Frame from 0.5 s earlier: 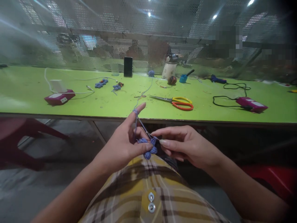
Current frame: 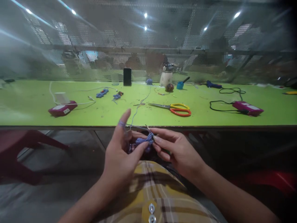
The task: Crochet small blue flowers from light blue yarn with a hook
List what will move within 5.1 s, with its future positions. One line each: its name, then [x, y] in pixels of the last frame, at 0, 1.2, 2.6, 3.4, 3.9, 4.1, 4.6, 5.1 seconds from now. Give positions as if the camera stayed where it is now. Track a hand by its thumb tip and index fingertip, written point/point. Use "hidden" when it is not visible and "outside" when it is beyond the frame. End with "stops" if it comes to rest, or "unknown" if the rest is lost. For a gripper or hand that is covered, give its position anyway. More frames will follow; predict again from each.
light blue crocheted flower: [146, 142] [147, 152] [147, 144] [148, 150] [148, 147] [149, 148] [150, 152] [150, 152]
metal crochet hook: [151, 133] [150, 144] [143, 136] [157, 144] [156, 140] [155, 140] [154, 143] [153, 143]
left hand: [147, 142]/[129, 111] [151, 145]/[146, 124] [150, 142]/[138, 116] [150, 147]/[145, 145] [152, 147]/[139, 116] [153, 147]/[136, 115] [154, 153]/[137, 119] [155, 153]/[137, 121]
right hand: [153, 138]/[148, 131] [167, 149]/[153, 150] [155, 145]/[148, 142] [163, 149]/[151, 144] [160, 144]/[151, 140] [160, 146]/[150, 141] [159, 147]/[147, 145] [157, 147]/[146, 145]

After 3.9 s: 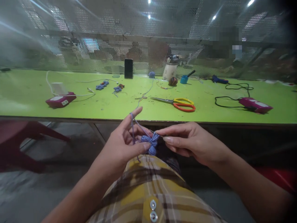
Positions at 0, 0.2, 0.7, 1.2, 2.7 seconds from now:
left hand: [155, 143]/[141, 110] [155, 143]/[138, 108] [157, 149]/[139, 113] [157, 149]/[138, 115] [157, 146]/[137, 113]
right hand: [163, 140]/[153, 135] [163, 142]/[153, 136] [161, 143]/[149, 140] stops

